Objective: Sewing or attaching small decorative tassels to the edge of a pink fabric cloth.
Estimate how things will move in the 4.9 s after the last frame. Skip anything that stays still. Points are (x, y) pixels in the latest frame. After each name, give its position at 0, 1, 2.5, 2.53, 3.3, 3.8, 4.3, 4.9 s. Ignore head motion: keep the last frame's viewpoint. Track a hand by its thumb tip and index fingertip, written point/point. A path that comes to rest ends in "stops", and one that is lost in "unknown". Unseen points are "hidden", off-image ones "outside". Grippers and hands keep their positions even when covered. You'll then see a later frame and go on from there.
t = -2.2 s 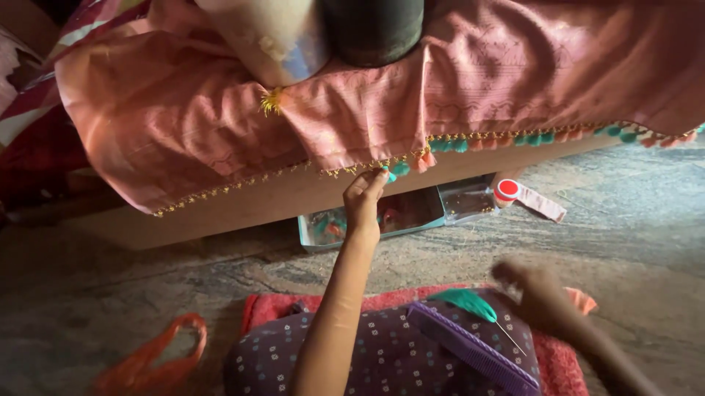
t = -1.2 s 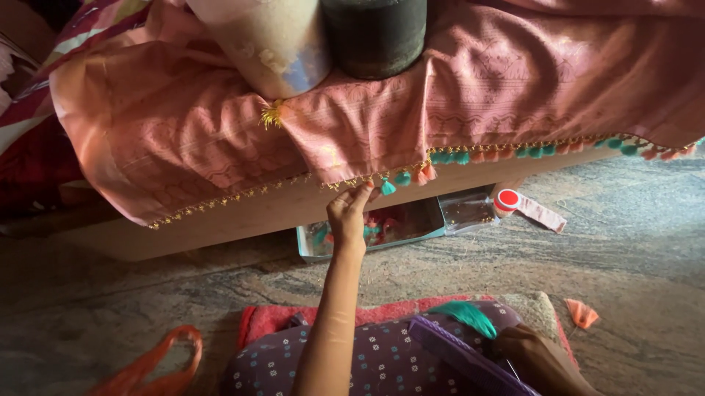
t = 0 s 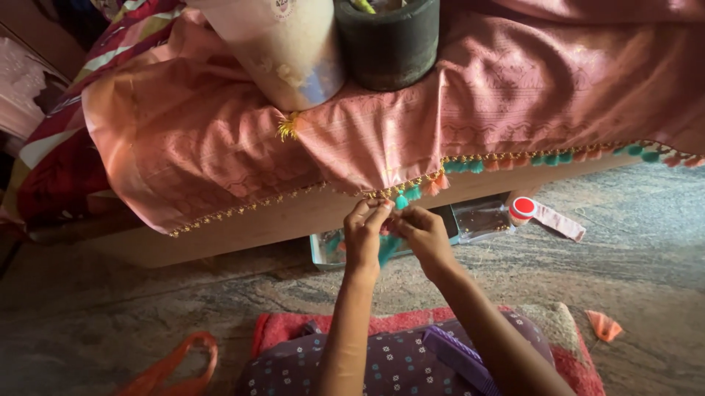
teal thread bundle with needle: (388, 247) (399, 237) (409, 227) (408, 228) (404, 230) (402, 228) (397, 204) (393, 170)
left hand: (387, 205)/(390, 205) (388, 206)/(391, 206) (403, 192)/(409, 176) (403, 191)/(407, 174) (397, 187)/(405, 175) (394, 183)/(404, 175) (392, 186)/(404, 182) (393, 186)/(407, 183)
right hand: (397, 220)/(393, 218) (395, 213)/(389, 206) (409, 172)/(406, 166) (407, 173)/(403, 165) (401, 164)/(392, 156) (395, 168)/(386, 161) (392, 128)/(384, 122) (398, 86)/(386, 79)

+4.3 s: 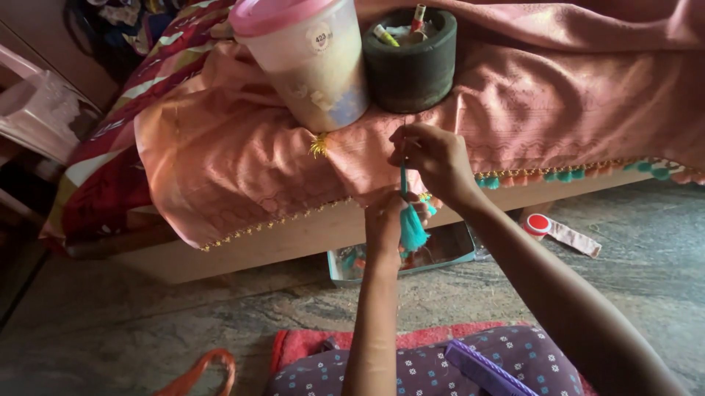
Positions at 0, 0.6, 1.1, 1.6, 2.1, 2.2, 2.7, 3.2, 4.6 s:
teal thread bundle with needle: (410, 218) (405, 186) (407, 174) (414, 194) (414, 230) (415, 232) (416, 226) (408, 228) (432, 243)
left hand: (403, 201)/(415, 198) (404, 201)/(417, 198) (408, 206)/(419, 202) (405, 213)/(393, 200) (405, 208)/(396, 213) (404, 209)/(395, 213) (403, 216)/(396, 222) (403, 221)/(396, 224) (399, 222)/(413, 219)
right hand: (403, 147)/(396, 141) (409, 108)/(398, 102) (412, 93)/(405, 88) (440, 139)/(432, 141) (430, 273)/(423, 268) (430, 271)/(422, 268) (448, 239)/(439, 238) (428, 213)/(419, 225) (457, 246)/(443, 262)

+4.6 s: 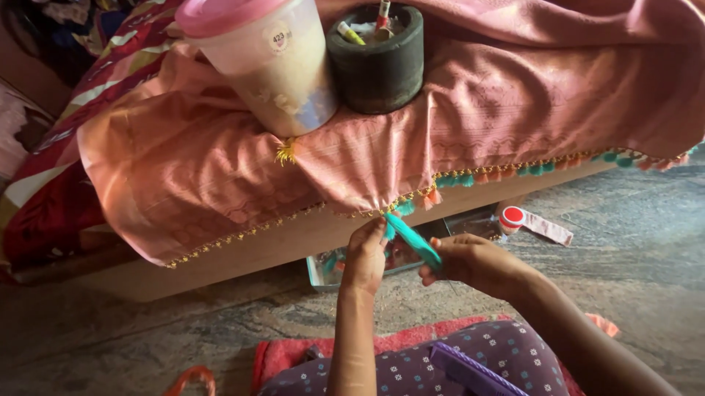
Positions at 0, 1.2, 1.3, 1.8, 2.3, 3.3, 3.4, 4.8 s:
teal thread bundle with needle: (413, 240) (402, 234) (391, 224) (392, 227) (389, 228) (384, 226) (389, 229) (392, 235)
purple plastic comb: (477, 373) (477, 373) (477, 373) (477, 373) (446, 245) (470, 264) (472, 247) (478, 383)
left hand: (379, 221)/(394, 216) (391, 219)/(394, 211) (386, 214)/(387, 205) (382, 195)/(389, 195) (377, 198)/(389, 202) (379, 203)/(391, 205) (386, 205)/(398, 208) (382, 200)/(395, 202)
right hand: (438, 242)/(424, 259) (388, 204)/(384, 209) (389, 207)/(383, 209) (401, 237)/(401, 229) (463, 258)/(440, 245) (440, 236)/(432, 229) (432, 223)/(421, 222) (401, 207)/(399, 198)

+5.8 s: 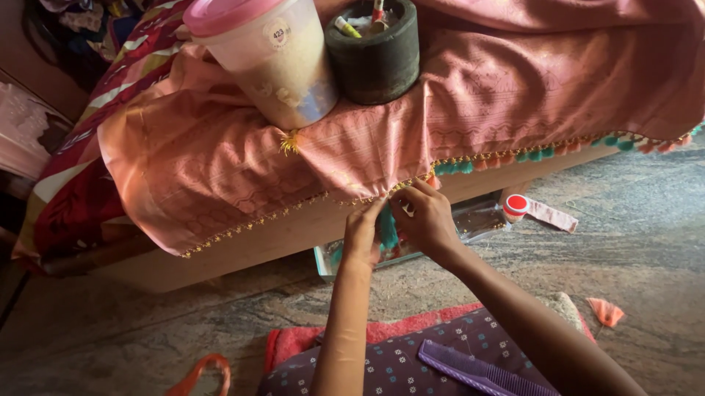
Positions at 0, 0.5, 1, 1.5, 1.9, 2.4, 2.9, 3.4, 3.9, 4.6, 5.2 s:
teal thread bundle with needle: (387, 228) (389, 228) (395, 227) (400, 232) (409, 230) (396, 236) (391, 234) (392, 227) (396, 213) (391, 222) (393, 233)
left hand: (380, 197)/(389, 199) (383, 202)/(394, 201) (392, 226)/(394, 216) (376, 208)/(395, 201) (377, 208)/(391, 202) (385, 209)/(396, 208) (385, 218)/(394, 220) (382, 206)/(393, 202) (382, 200)/(391, 196) (382, 199)/(392, 196) (382, 203)/(390, 203)
right hand: (394, 204)/(394, 198) (397, 211)/(399, 210) (390, 214)/(383, 221) (408, 225)/(390, 237) (439, 253)/(425, 265) (414, 282)/(408, 290) (381, 203)/(377, 212) (391, 217)/(384, 218) (414, 229)/(411, 220) (398, 206)/(398, 198) (391, 212)/(392, 206)

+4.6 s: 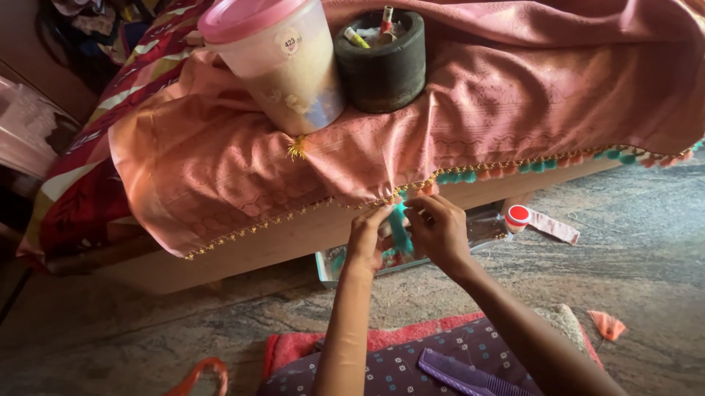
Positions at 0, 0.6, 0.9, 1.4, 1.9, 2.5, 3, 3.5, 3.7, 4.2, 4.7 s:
purple plastic comb: (476, 377) (476, 377) (476, 377) (476, 377) (476, 377) (465, 243) (438, 202) (446, 209) (455, 244) (466, 228) (467, 270)
left hand: (390, 204)/(400, 201) (390, 209)/(397, 209) (393, 222)/(397, 218) (385, 225)/(376, 215) (379, 205)/(389, 205) (379, 204)/(389, 206) (377, 202)/(388, 203) (378, 202)/(390, 205) (381, 203)/(392, 206) (389, 206)/(393, 212) (390, 210)/(401, 213)
right hand: (407, 211)/(407, 204) (399, 217)/(399, 211) (402, 208)/(398, 207) (392, 223)/(383, 231) (432, 303)/(441, 297) (444, 250)/(427, 228) (420, 214)/(406, 203) (428, 222)/(414, 218) (438, 233)/(430, 225) (425, 212)/(416, 216) (436, 256)/(437, 259)

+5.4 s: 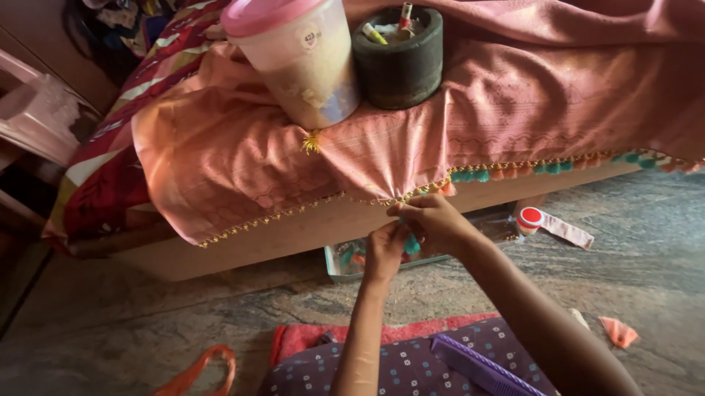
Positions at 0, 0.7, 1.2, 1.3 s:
left hand: (406, 223)/(416, 228) (401, 212)/(412, 212) stops
right hand: (401, 208)/(395, 218) (409, 223)/(397, 229) (437, 214)/(437, 196) (428, 197)/(423, 183)

